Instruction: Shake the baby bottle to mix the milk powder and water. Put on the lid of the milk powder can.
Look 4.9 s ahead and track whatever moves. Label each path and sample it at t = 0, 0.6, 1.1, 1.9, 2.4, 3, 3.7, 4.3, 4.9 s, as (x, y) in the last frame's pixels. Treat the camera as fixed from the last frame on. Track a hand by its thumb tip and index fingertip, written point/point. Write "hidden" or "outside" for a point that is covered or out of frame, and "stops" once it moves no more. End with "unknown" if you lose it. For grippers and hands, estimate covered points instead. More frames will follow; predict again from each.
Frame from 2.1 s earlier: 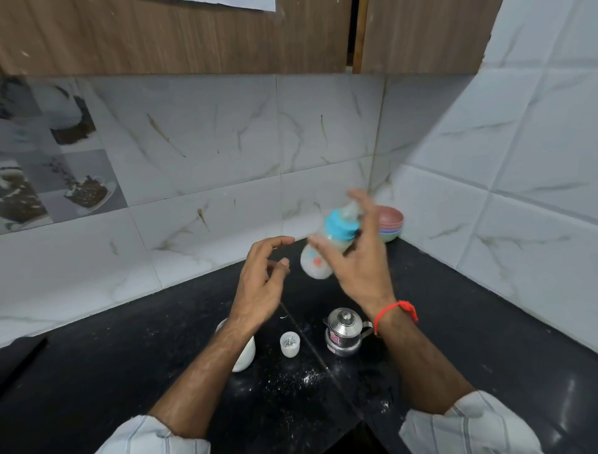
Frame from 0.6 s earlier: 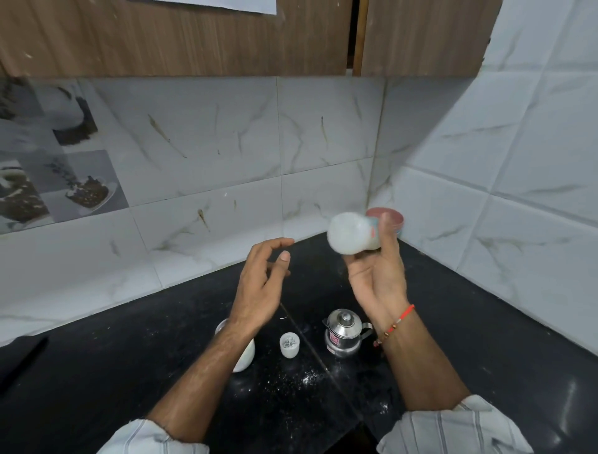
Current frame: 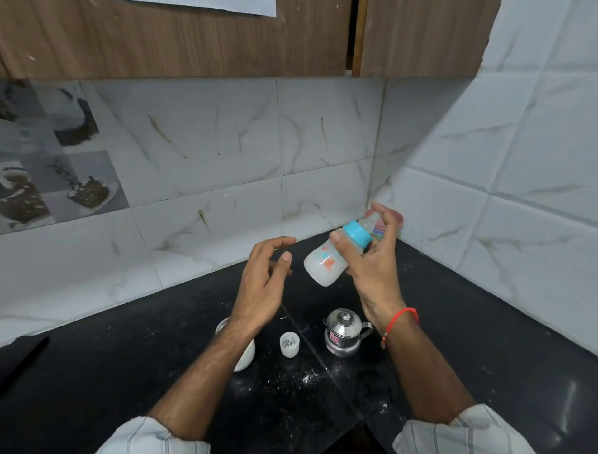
baby bottle with blue collar: (338, 251) (317, 259) (319, 245) (292, 295) (273, 328) (272, 336) (275, 355) (287, 305) (275, 309)
left hand: (285, 253)/(293, 240) (285, 263)/(289, 247) (276, 268)/(281, 252) (303, 312)/(287, 280) (280, 344)/(268, 313) (290, 351)/(279, 321) (266, 372)/(247, 335) (190, 427)/(189, 407) (179, 416)/(177, 395)
right hand: (332, 235)/(367, 206) (299, 252)/(331, 210) (306, 237)/(342, 201) (282, 288)/(306, 245) (263, 326)/(268, 302) (254, 321)/(255, 307) (259, 356)/(280, 330) (279, 303)/(288, 285) (269, 312)/(277, 289)

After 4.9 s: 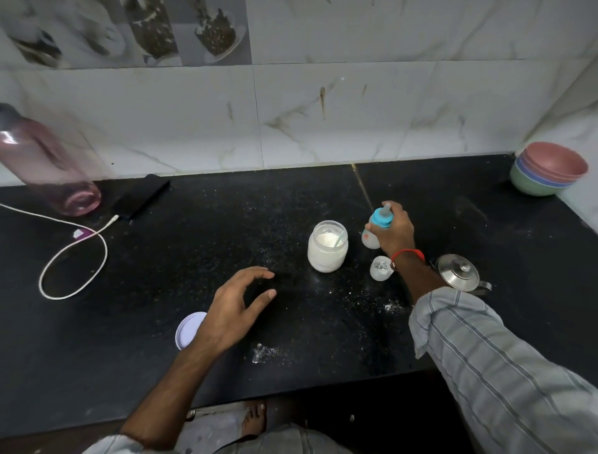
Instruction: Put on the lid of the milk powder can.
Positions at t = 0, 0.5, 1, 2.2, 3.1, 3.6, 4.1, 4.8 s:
clear milk powder jar: (328, 247) (328, 247) (328, 247) (332, 243) (335, 266) (347, 267) (350, 269) (344, 274)
lavender jar lid: (192, 330) (192, 330) (206, 327) (369, 256) (356, 259) (372, 261) (375, 259) (367, 265)
left hand: (271, 294)/(273, 276) (262, 303)/(252, 265) (224, 338)/(210, 307) (349, 264)/(326, 225) (349, 294)/(338, 234) (358, 300)/(353, 236) (363, 302)/(359, 237) (356, 307)/(351, 241)
right hand: (368, 229)/(384, 207) (322, 242)/(328, 221) (271, 292)/(266, 271) (351, 271)/(369, 235) (351, 285)/(347, 233) (356, 285)/(362, 236) (355, 276)/(362, 234) (342, 260)/(371, 257)

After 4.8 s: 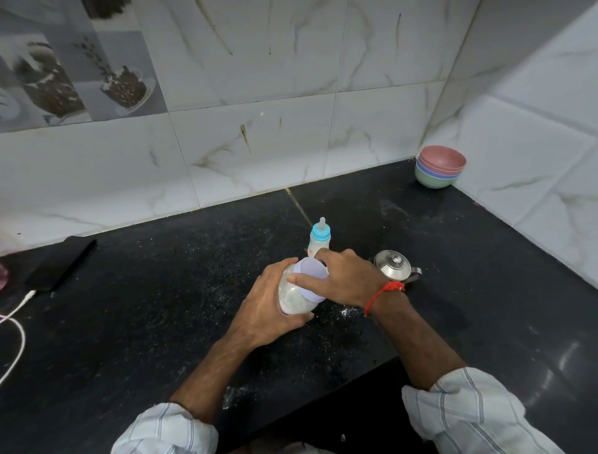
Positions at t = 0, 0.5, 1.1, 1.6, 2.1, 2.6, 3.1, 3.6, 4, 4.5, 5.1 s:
clear milk powder jar: (296, 291) (299, 284) (294, 278) (295, 282) (300, 280) (306, 284) (302, 281) (298, 283) (303, 285) (279, 264) (292, 264)
lavender jar lid: (312, 276) (315, 268) (319, 263) (315, 269) (318, 269) (323, 270) (318, 263) (312, 266) (314, 266) (280, 243) (292, 249)
left hand: (312, 319)/(295, 259) (316, 313)/(303, 251) (308, 311)/(297, 251) (312, 312)/(300, 252) (316, 309)/(301, 247) (323, 314)/(309, 252) (321, 310)/(311, 249) (320, 314)/(313, 253) (324, 308)/(313, 251) (299, 271)/(262, 242) (312, 275)/(261, 230)
right hand: (289, 278)/(317, 268) (295, 280)/(319, 259) (320, 286)/(305, 240) (314, 290)/(298, 246) (318, 292)/(301, 244) (305, 280)/(325, 268) (302, 276)/(314, 246) (296, 267)/(307, 249) (301, 266)/(311, 251) (350, 257)/(348, 258) (354, 256)/(358, 246)

